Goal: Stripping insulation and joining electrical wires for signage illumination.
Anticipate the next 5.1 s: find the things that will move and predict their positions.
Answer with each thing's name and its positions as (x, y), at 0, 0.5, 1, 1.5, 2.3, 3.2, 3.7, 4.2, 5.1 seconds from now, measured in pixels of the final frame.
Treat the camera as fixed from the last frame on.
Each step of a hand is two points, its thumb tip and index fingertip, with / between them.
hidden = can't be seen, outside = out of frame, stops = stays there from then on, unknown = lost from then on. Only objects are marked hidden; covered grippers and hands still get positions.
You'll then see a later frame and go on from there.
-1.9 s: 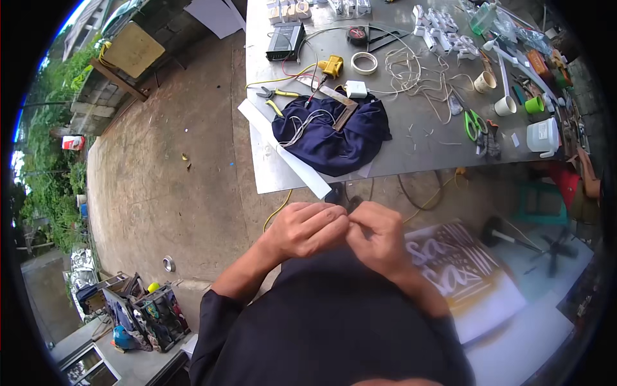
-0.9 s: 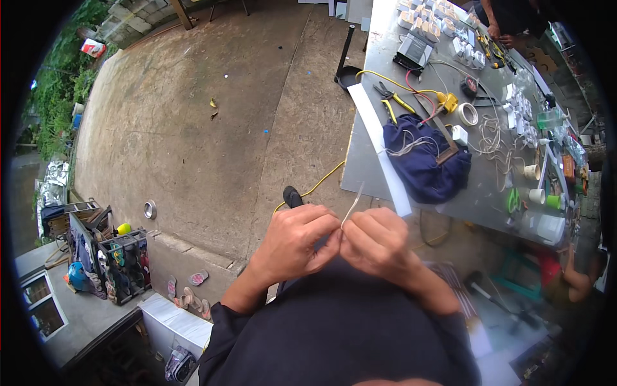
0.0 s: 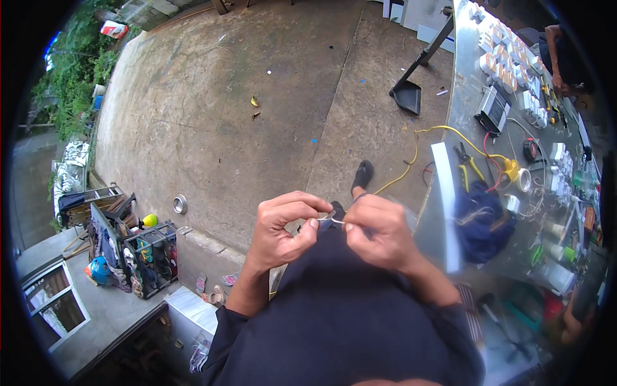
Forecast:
short thin white wire: (331, 219) (386, 114) (398, 77) (407, 45) (493, 123) (517, 118) (516, 88) (510, 65) (531, 62)
left hand: (313, 225)/(320, 221) (380, 116)/(382, 111) (381, 46)/(385, 45) (409, 35)/(405, 37) (490, 114)/(484, 116) (524, 96)/(521, 98) (528, 93)/(528, 97) (528, 74)/(528, 76) (530, 63)/(535, 67)
right hand: (356, 225)/(352, 223) (388, 114)/(389, 125) (387, 49)/(382, 57) (410, 48)/(396, 52) (497, 125)/(497, 126) (503, 139)/(507, 148) (523, 98)/(521, 103) (514, 80)/(516, 86) (533, 72)/(543, 68)

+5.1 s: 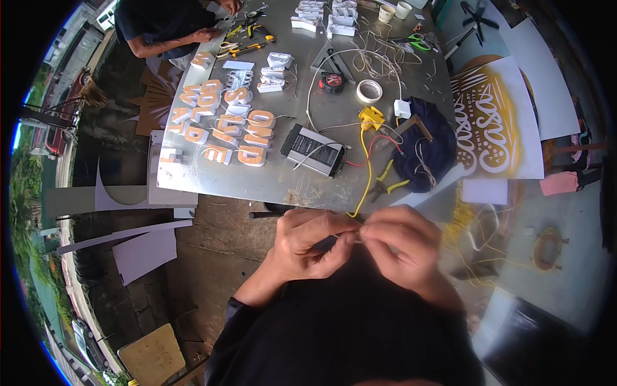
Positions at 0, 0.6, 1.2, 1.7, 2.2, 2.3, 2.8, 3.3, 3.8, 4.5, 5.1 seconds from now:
short thin white wire: (359, 241) (356, 262) (355, 263) (353, 265) (350, 264) (349, 264) (349, 259) hidden hidden (333, 239) (346, 223)
left hand: (351, 231)/(356, 224) (348, 240)/(351, 234) (348, 245)/(352, 242) (345, 245)/(348, 242) (342, 242)/(344, 237) (342, 240)/(343, 235) (345, 228)/(345, 222) (336, 240)/(342, 234) (335, 245)/(337, 238) (324, 222)/(326, 219) (353, 214)/(355, 208)
right hand: (365, 230)/(366, 226) (360, 237)/(362, 234) (359, 247)/(357, 243) (357, 243)/(355, 240) (355, 240)/(351, 237) (354, 238)/(350, 233) (356, 228)/(355, 223) (356, 239)/(351, 237) (351, 243)/(344, 238) (341, 227)/(334, 215) (372, 220)/(372, 211)

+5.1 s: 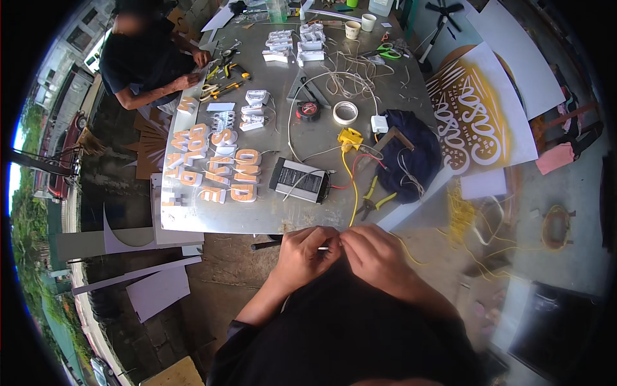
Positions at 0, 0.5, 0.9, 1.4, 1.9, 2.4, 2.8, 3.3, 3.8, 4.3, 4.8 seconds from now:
short thin white wire: (326, 248) hidden hidden hidden hidden hidden hidden hidden (399, 232) (405, 231) (406, 236)
left hand: (333, 239)/(333, 233) (379, 234)/(381, 227) (384, 233)/(387, 229) (403, 230)/(407, 229) (400, 237)/(409, 223) (389, 246)/(397, 235) (394, 245)/(399, 237) (389, 240)/(394, 232) (401, 236)/(402, 225) stops
right hand: (350, 242)/(347, 235) (387, 230)/(389, 223) (396, 227)/(391, 228) (408, 229)/(403, 233) (402, 227)/(402, 229) (401, 238)/(405, 235) (402, 239)/(406, 236) (398, 234)/(401, 234) (406, 232)/(409, 232) stops

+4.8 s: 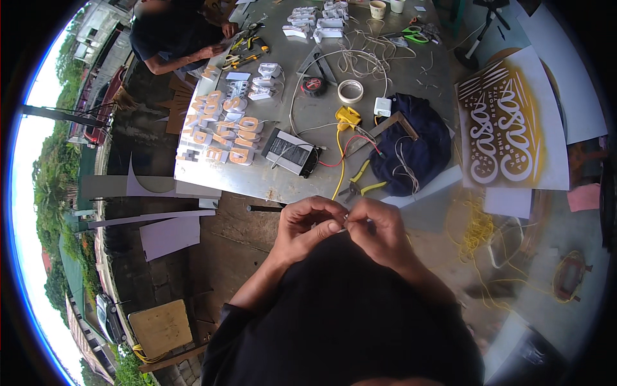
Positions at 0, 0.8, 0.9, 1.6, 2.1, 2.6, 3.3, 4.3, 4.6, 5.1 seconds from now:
short thin white wire: (344, 225) (355, 209) (356, 209) (365, 222) (367, 208) (379, 204) (367, 209) (366, 206) (349, 188) (333, 192)
left hand: (338, 220)/(339, 215) (350, 217)/(352, 209) (351, 219)/(350, 210) (357, 226)/(354, 225) (367, 214)/(367, 200) (371, 208)/(374, 201) (348, 191)/(355, 192) (366, 210)/(371, 211) (346, 185)/(355, 179) (324, 169)/(329, 159)
right hand: (349, 224)/(353, 224) (360, 216)/(365, 215) (360, 217)/(366, 216) (371, 224)/(376, 223) (375, 215)/(376, 220) (378, 212)/(376, 218) (380, 216)/(381, 221) (381, 207)/(381, 208) (371, 202)/(367, 201) (334, 225)/(335, 218)

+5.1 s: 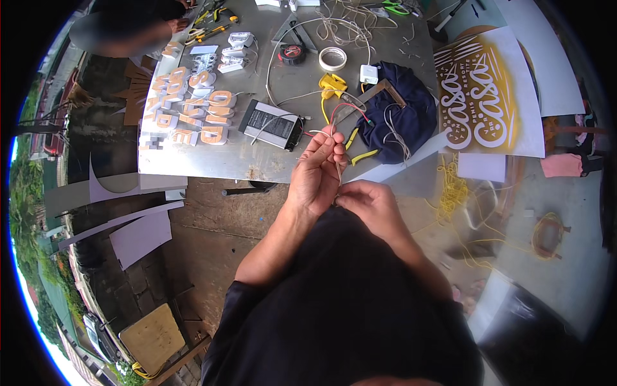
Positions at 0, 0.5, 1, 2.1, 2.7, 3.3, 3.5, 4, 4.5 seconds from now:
short thin white wire: (336, 162) (325, 175) (320, 170) (310, 171) (302, 179) (299, 181) (298, 183) (287, 187) (298, 188)
left hand: (326, 137)/(331, 127) (319, 146)/(328, 138) (321, 172)/(327, 159) (306, 151)/(312, 152) (301, 146)/(302, 153) (298, 149)/(299, 155) (295, 153)/(297, 151) (275, 156)/(279, 157) (306, 167)/(305, 169)
right hand: (340, 198)/(338, 191) (329, 210)/(326, 209) (328, 205)/(335, 205) (322, 199)/(329, 206) (311, 214)/(308, 216) (304, 217)/(308, 214) (306, 218)/(309, 216) (302, 219)/(305, 216) (356, 160)/(357, 155)

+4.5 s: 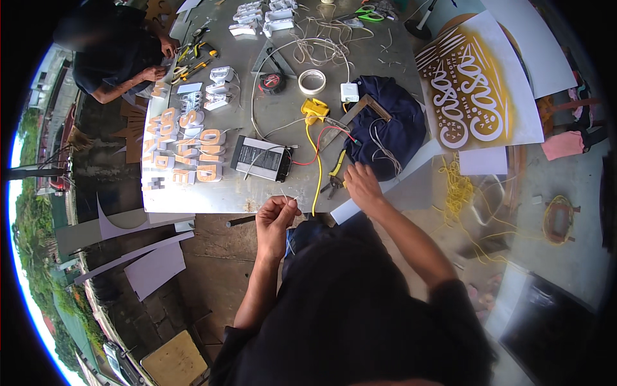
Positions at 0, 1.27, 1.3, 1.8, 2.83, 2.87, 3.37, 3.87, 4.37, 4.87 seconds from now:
short thin white wire: (288, 222) (342, 206) (345, 205) (348, 174) (352, 189) (353, 189) (354, 176) (361, 181) (354, 180) (337, 184)
yellow-handled pliers: (337, 179) (364, 168) (365, 167) (376, 170) (376, 190) (376, 190) (374, 185) (384, 190) (378, 191) (370, 182)
left hand: (293, 201)/(292, 203) (325, 180)/(326, 183) (331, 179)/(332, 182) (344, 168)/(344, 165) (349, 198)/(346, 189) (349, 198)/(345, 188) (353, 188)/(347, 182) (368, 186)/(354, 178) (352, 184)/(344, 178) (342, 184)/(339, 183)
right hand: (348, 181)/(348, 176) (377, 173)/(365, 173) (379, 172)/(363, 172) (392, 191)/(367, 183) (388, 211)/(390, 188) (388, 211)/(391, 188) (383, 205)/(388, 189) (388, 215)/(384, 214) (376, 211)/(379, 200) (378, 203)/(383, 188)

